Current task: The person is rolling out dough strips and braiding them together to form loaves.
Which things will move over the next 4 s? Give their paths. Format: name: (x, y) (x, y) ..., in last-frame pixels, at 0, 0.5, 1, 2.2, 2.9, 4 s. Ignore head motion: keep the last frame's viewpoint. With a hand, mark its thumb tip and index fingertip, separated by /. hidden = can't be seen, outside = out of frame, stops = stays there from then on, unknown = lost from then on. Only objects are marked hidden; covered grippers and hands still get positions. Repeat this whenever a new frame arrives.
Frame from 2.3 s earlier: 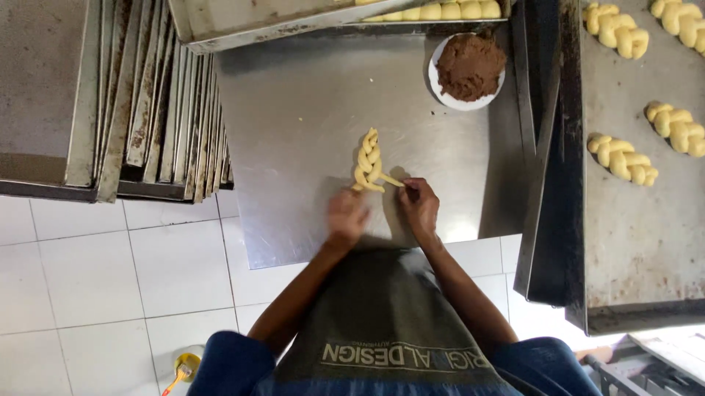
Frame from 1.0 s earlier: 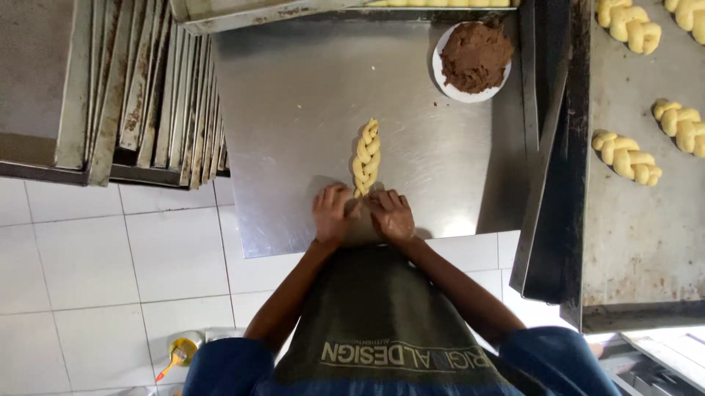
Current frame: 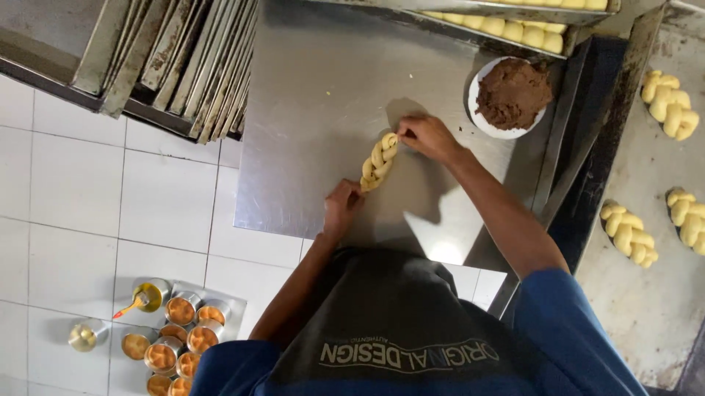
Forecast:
braided dough loaf: (379, 162) (382, 159) (386, 159) (373, 162) (380, 164) (668, 306)
left hand: (361, 194)/(357, 191) (341, 162)/(344, 151) (365, 160)/(338, 121) (411, 175)/(421, 166) (356, 158)/(351, 154) (690, 291)/(694, 277)
right hand: (400, 142)/(401, 137) (431, 169)/(430, 160) (418, 161)/(446, 133) (419, 173)/(423, 170) (407, 166)/(408, 167) outside

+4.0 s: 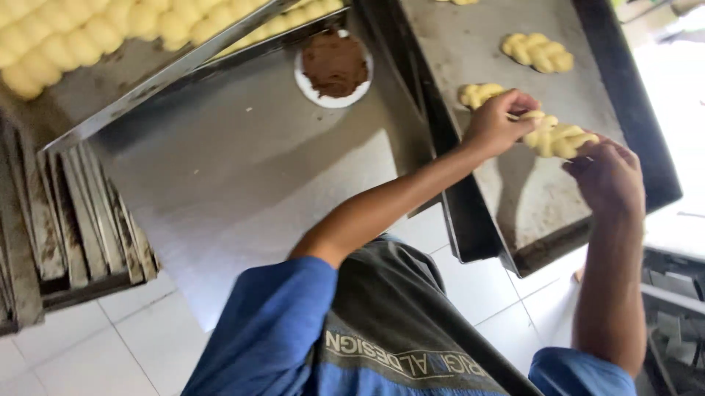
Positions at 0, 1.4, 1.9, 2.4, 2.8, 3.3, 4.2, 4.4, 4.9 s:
braided dough loaf: (556, 136) (592, 163) (561, 167) stops
yellow dough piece: hidden hidden hidden (170, 28) (151, 46) (115, 144) (236, 172) stops
left hand: (538, 121)/(534, 107) (573, 159)/(592, 121) (291, 167)/(288, 167) (166, 34)/(165, 59) (150, 33)/(152, 50) (101, 139)/(101, 150) (273, 189)/(245, 163) (274, 190)/(250, 162) (235, 210)/(216, 194)
right hand: (591, 147)/(583, 135) (649, 174)/(650, 164) (443, 171)/(437, 171) (306, 209)/(299, 199) (316, 207)/(309, 198) (286, 194)/(282, 181) (267, 141)/(265, 125) (304, 117)/(300, 100) (311, 114)/(316, 107)

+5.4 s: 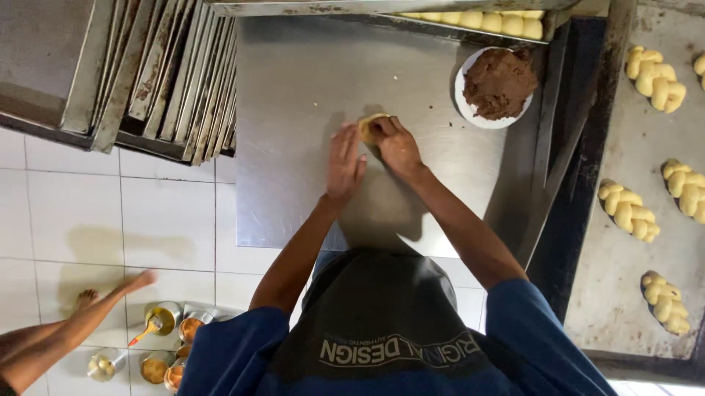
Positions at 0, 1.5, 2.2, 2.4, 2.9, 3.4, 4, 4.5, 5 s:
yellow dough piece: (373, 129) (378, 152) (367, 168) (367, 200) (398, 84) (404, 89) stops
yellow dough piece: hidden hidden hidden hidden outside outside (375, 160) (373, 153) (378, 154)
left hand: (362, 155)/(356, 127) (373, 187)/(373, 160) (353, 123)/(347, 123) (361, 0)/outside outside outside (367, 142)/(356, 132) (389, 188)/(386, 151) (386, 184)/(386, 153)
right hand: (381, 139)/(373, 125) (384, 182)/(379, 163) (350, 190)/(370, 148) (371, 212)/(365, 188) (381, 130)/(384, 94) (392, 168)/(391, 146) (378, 160)/(379, 158) (447, 150)/(459, 134) (476, 126)/(482, 118)

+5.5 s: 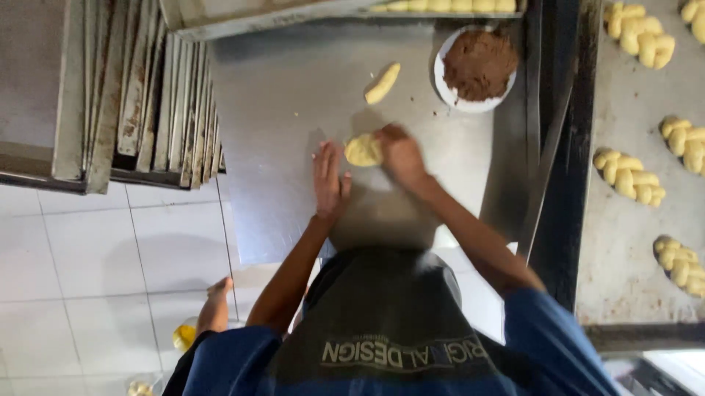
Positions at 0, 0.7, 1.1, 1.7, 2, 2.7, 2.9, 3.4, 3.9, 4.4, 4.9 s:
yellow dough piece: (363, 151) (360, 157) (361, 154) (364, 163) (359, 174) (391, 125) (395, 116) stops
yellow dough piece: outside outside outside outside outside outside outside outside (365, 161) stops
left hand: (346, 171)/(335, 146) (353, 163)/(350, 145) (356, 178)/(356, 157) (359, 195)/(360, 176) (348, 172)/(346, 172) outside outside outside (362, 146)/(350, 134) (376, 188)/(368, 156) (376, 195)/(374, 165)
right hand: (386, 147)/(378, 138) (360, 155)/(361, 138) (368, 179)/(363, 161) (373, 191)/(365, 174) (369, 179)/(364, 152) (393, 130)/(389, 108) (397, 143)/(390, 127) (412, 160)/(411, 143) (371, 154)/(371, 157) (400, 147)/(408, 131) (456, 108)/(462, 92)

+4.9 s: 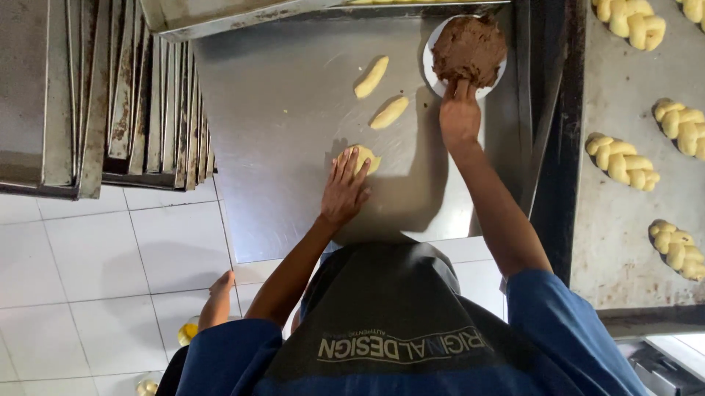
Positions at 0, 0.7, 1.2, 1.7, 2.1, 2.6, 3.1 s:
yellow dough piece: (361, 160) (349, 159) (347, 164) (348, 160) (348, 164) (351, 164) (352, 171)
left hand: (371, 191)/(368, 161) (338, 174)/(325, 148) (338, 173)/(332, 150) (365, 189)/(359, 161) (348, 164)/(341, 139) (353, 193)/(350, 170) (352, 200)/(351, 179)
right hand: (450, 101)/(456, 84) (357, 153)/(357, 151) (352, 163)/(346, 160) (369, 155)/(376, 116) (352, 169)/(347, 146) (363, 187)/(353, 173) (368, 193)/(356, 178)

